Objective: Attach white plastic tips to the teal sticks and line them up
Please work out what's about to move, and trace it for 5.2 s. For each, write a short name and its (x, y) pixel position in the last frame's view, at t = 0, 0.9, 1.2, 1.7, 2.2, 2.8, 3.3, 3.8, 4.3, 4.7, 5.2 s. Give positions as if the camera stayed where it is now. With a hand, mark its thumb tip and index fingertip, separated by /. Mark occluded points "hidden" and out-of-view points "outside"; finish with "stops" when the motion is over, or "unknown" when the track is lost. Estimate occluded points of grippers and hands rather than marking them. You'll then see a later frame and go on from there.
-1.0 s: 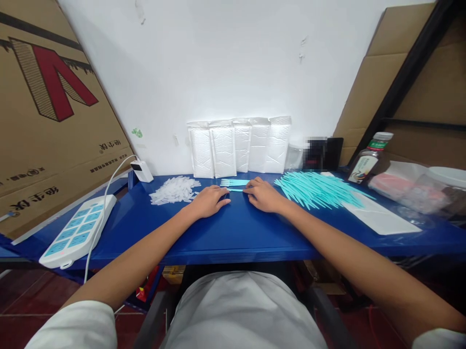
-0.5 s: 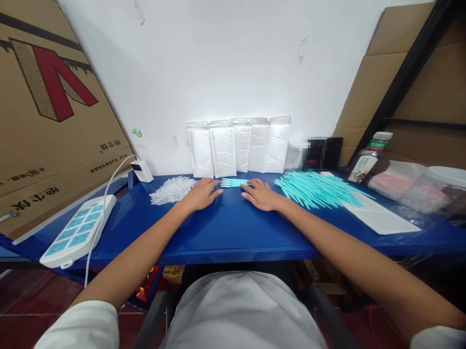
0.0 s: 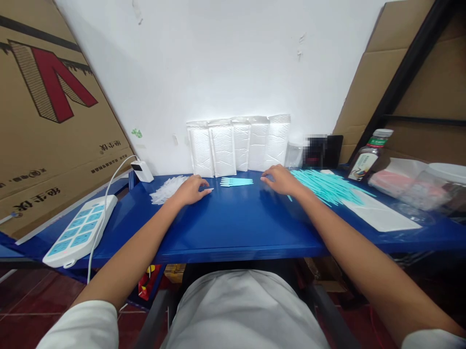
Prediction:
teal stick: hidden (277, 181) (259, 171) (240, 181) (239, 185) (239, 190) (236, 191) (236, 192) (238, 186) hidden hidden
white plastic tip: hidden (216, 181) (219, 183) (224, 184) (226, 185) (228, 190) (222, 190) (224, 192) hidden hidden hidden
left hand: (212, 191)/(210, 189) (218, 182)/(217, 183) (221, 179)/(217, 181) (226, 183)/(224, 185) (227, 186)/(226, 186) (231, 188)/(228, 191) (224, 189)/(222, 191) (225, 193)/(226, 195) (229, 196)/(230, 189) (209, 190)/(204, 190) (201, 198)/(199, 193)
right hand: (262, 178)/(262, 178) (278, 184)/(283, 186) (262, 173)/(264, 175) (247, 183)/(248, 189) (246, 187)/(246, 190) (240, 190)/(239, 193) (251, 193)/(249, 192) (251, 194)/(246, 194) (250, 193)/(247, 188) (276, 179)/(278, 181) (279, 190)/(285, 187)

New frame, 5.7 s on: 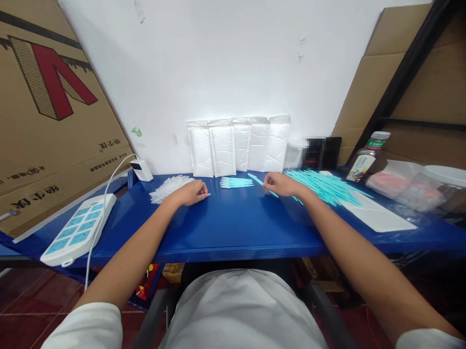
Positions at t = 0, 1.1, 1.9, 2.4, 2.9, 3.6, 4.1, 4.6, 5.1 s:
teal stick: (260, 182) (253, 180) (251, 178) (251, 179) (244, 182) (236, 194) (238, 194) (237, 191) (237, 188)
white plastic tip: (208, 195) (223, 186) (226, 187) (226, 186) (227, 186) (223, 195) (227, 195) hidden hidden
left hand: (209, 197)/(205, 196) (227, 188)/(224, 190) (229, 189)/(227, 191) (229, 189)/(228, 191) (231, 189)/(229, 190) (227, 192)/(224, 196) (228, 194)/(230, 196) (235, 201)/(237, 198) (235, 202)/(237, 195)
right hand: (265, 187)/(266, 189) (252, 185)/(251, 182) (253, 176)/(252, 180) (252, 175)/(253, 180) (244, 181)/(242, 187) (246, 192)/(247, 195) (253, 191)/(249, 193) (251, 197)/(242, 194) (250, 195)/(242, 186)

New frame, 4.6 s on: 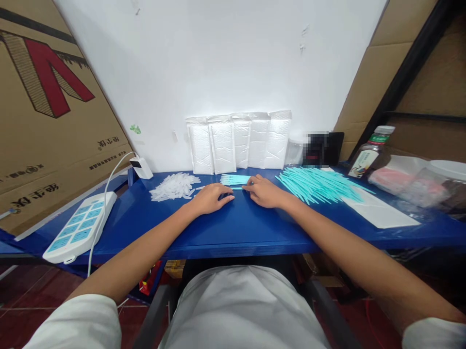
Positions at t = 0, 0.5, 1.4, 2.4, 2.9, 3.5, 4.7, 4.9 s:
teal stick: hidden hidden hidden (242, 181) (242, 181) (242, 182) (238, 185) (237, 191)
white plastic tip: hidden hidden (205, 188) (224, 184) (226, 183) (226, 184) (225, 184) (224, 192)
left hand: (235, 199)/(237, 195) (235, 199)/(237, 192) (209, 191)/(201, 192) (226, 186)/(226, 186) (228, 187)/(228, 186) (228, 186)/(227, 186) (228, 184)/(225, 188) (226, 191)/(222, 194)
right hand: (252, 194)/(243, 191) (250, 192)/(242, 183) (282, 186)/(286, 182) (248, 183)/(250, 185) (248, 185)/(248, 188) (248, 183)/(248, 182) (245, 186)/(245, 190) (248, 188)/(250, 193)

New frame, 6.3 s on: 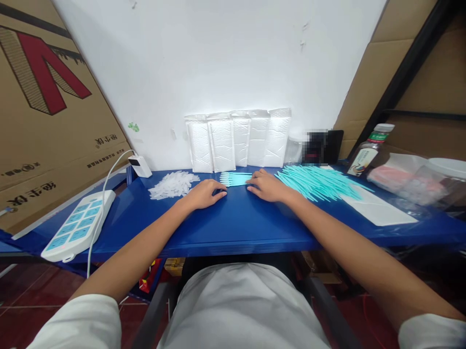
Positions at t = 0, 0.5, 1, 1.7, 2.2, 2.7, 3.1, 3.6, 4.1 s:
teal stick: hidden hidden hidden hidden hidden (279, 179) (273, 182) (258, 167) (241, 178)
white plastic tip: hidden hidden (203, 194) (213, 180) (215, 181) (216, 180) (216, 182) (218, 180) (221, 182)
left hand: (227, 193)/(230, 192) (198, 187)/(196, 186) (206, 195)/(200, 194) (212, 181)/(214, 180) (214, 181)/(215, 181) (214, 182)/(215, 181) (214, 183)/(216, 183) (218, 182)/(218, 183) (226, 185)/(222, 188)
right hand: (249, 188)/(247, 185) (280, 183)/(284, 178) (281, 183)/(285, 178) (281, 184)/(285, 179) (278, 183)/(282, 180) (278, 183)/(283, 180) (278, 184)/(280, 183) (261, 168)/(259, 169) (247, 181)/(246, 185)

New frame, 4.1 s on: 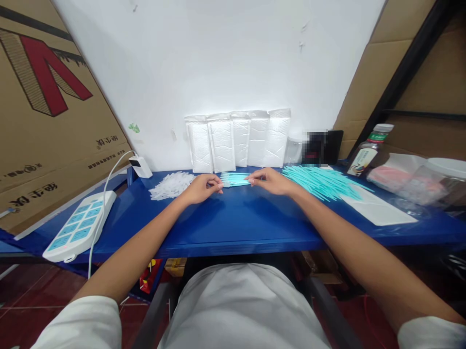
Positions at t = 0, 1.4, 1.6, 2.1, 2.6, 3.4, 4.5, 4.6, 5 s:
teal stick: (241, 178) (239, 181) (239, 181) (237, 186) (236, 190) (237, 189) hidden hidden hidden
left hand: (226, 185)/(222, 188) (226, 186)/(223, 189) (227, 185)/(223, 189) (230, 187)/(225, 191) (226, 190)/(222, 194) (227, 192)/(229, 192) (196, 180)/(197, 177) (198, 182)/(200, 180) (201, 185)/(203, 182)
right hand: (247, 181)/(246, 185) (249, 183)/(245, 185) (249, 183)/(245, 185) (243, 186)/(239, 187) (247, 190)/(245, 190) (253, 191)/(246, 190) (285, 182)/(292, 177) (282, 184)/(289, 179) (275, 186)/(281, 186)

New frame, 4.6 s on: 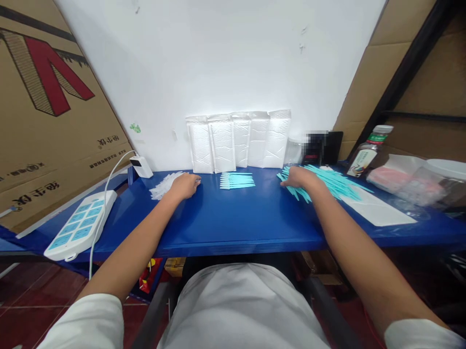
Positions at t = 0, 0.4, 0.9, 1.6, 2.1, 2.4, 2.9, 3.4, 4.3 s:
teal stick: hidden (272, 181) (261, 173) (260, 171) (253, 172) (252, 173) (247, 175) (244, 178) (249, 181)
white plastic tip: hidden hidden hidden hidden hidden hidden (214, 179) (222, 184) (221, 184)
left hand: (199, 182)/(200, 181) (201, 185)/(203, 182) (202, 185)/(204, 183) (199, 186)/(204, 182) (196, 187)/(196, 186) (195, 188)/(193, 191) (216, 184)/(217, 179) (224, 187)/(225, 187) (222, 184)/(216, 192)
right hand: (282, 185)/(289, 180) (275, 186)/(281, 187) (268, 172)/(268, 172) (268, 170)/(267, 171) (261, 171)/(261, 173) (261, 172)/(261, 174) (254, 175)/(256, 176) (248, 179)/(250, 179) (249, 184)/(250, 181)

